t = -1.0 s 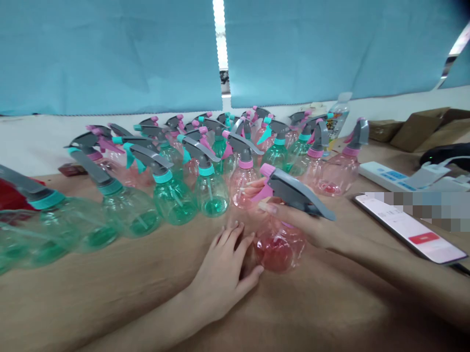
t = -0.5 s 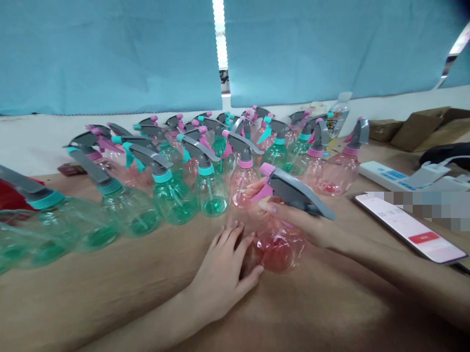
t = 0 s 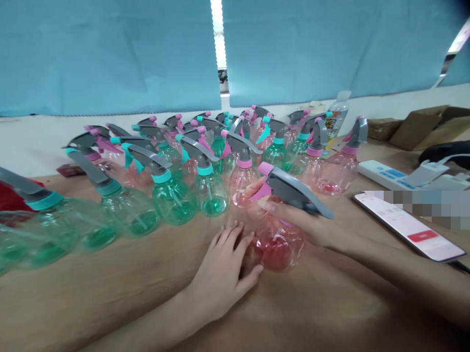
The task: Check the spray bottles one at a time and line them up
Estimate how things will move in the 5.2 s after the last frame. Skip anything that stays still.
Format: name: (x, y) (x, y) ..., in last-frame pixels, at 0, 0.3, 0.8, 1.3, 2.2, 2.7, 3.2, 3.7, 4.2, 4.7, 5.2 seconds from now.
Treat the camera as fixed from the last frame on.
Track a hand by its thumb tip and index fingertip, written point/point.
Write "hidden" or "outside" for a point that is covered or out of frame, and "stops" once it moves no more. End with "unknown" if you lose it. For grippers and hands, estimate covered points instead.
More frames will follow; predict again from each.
right hand: (262, 204)/(258, 198) (260, 204)/(256, 196) (259, 204)/(250, 197) (261, 203)/(275, 206) (258, 204)/(255, 198) (259, 205)/(252, 201) (257, 202)/(246, 186) (260, 200)/(251, 194) (259, 201)/(255, 197) (259, 204)/(255, 195) (263, 201)/(278, 205)

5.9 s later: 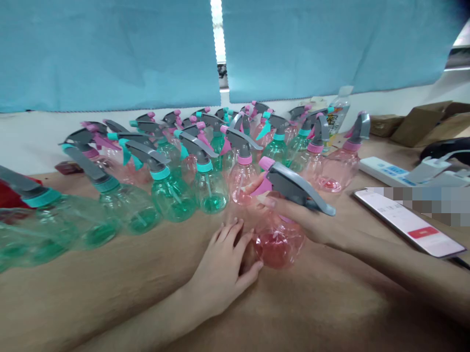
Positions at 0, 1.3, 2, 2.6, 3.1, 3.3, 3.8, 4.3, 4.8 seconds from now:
pink spray bottle with grey trigger head: (283, 221) (283, 221) (284, 221) (283, 221) (289, 224) (287, 220) (287, 225) (287, 210) (284, 179)
left hand: (259, 264)/(254, 242) (259, 263)/(254, 241) (259, 263)/(254, 240) (259, 263)/(255, 240) (257, 262)/(255, 239) (258, 262)/(255, 238) (258, 261)/(253, 238) (258, 259)/(253, 232) (256, 259)/(254, 234)
right hand: (258, 199)/(257, 194) (259, 201)/(255, 194) (257, 202)/(262, 201) (257, 201)/(265, 198) (261, 207)/(267, 205) (258, 204)/(251, 190) (264, 207)/(273, 209) (280, 214)/(286, 205) (276, 172)/(291, 175)

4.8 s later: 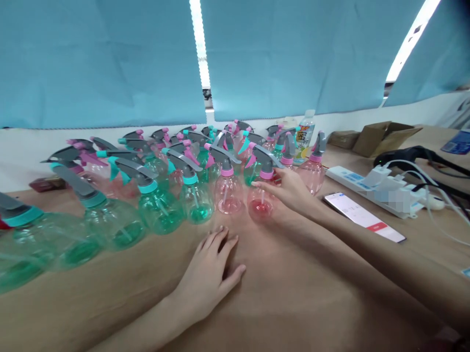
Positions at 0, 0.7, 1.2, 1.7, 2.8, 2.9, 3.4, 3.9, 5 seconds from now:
pink spray bottle with grey trigger head: (263, 189) (256, 176) (257, 178) (258, 173) stops
pink spray bottle with grey trigger head: (285, 163) (285, 163) (285, 163) (285, 163) (310, 189) (311, 201) (266, 251) (245, 248) (247, 215)
left hand: (241, 265)/(239, 241) (239, 267)/(238, 242) (240, 265)/(238, 240) (239, 264)/(239, 241) (252, 259)/(255, 241) (254, 261)/(254, 236) (259, 294)/(244, 232) (252, 295)/(244, 239) (241, 268)/(238, 236)
right hand: (255, 183)/(269, 185) (248, 173)/(259, 175) (249, 175)/(260, 169) (293, 171)/(297, 168) (297, 188)/(303, 184) (296, 198)/(301, 195) (264, 255)/(274, 255) (218, 248)/(213, 226) (231, 196)/(231, 200)

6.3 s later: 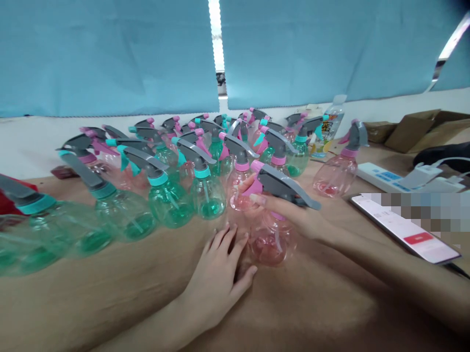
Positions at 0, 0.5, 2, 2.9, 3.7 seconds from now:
right hand: (253, 199)/(248, 191) (253, 196)/(251, 195) (250, 205)/(248, 204) (252, 204)/(261, 202) unknown

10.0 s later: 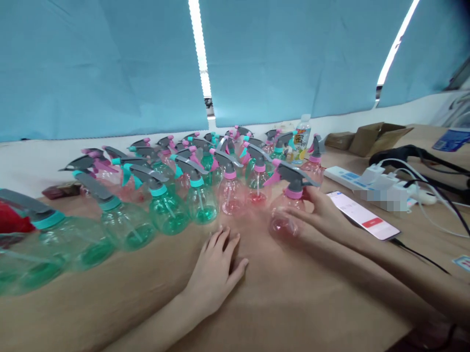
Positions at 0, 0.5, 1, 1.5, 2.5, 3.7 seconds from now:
pink spray bottle with grey trigger head: (289, 203) (289, 177) (283, 171) stops
pink spray bottle with grey trigger head: (312, 166) (312, 166) (312, 166) (312, 166) (319, 164) (235, 246)
left hand: (244, 260)/(240, 239) (247, 258)/(250, 244) (275, 249)/(280, 237) (290, 243)/(295, 231) (308, 219)/(315, 213) (250, 287)/(231, 234)
right hand: (284, 207)/(286, 193) (283, 174)/(290, 170) (277, 169)/(283, 162) (310, 174)/(310, 169) (313, 160)/(315, 158) (203, 234)/(204, 224)

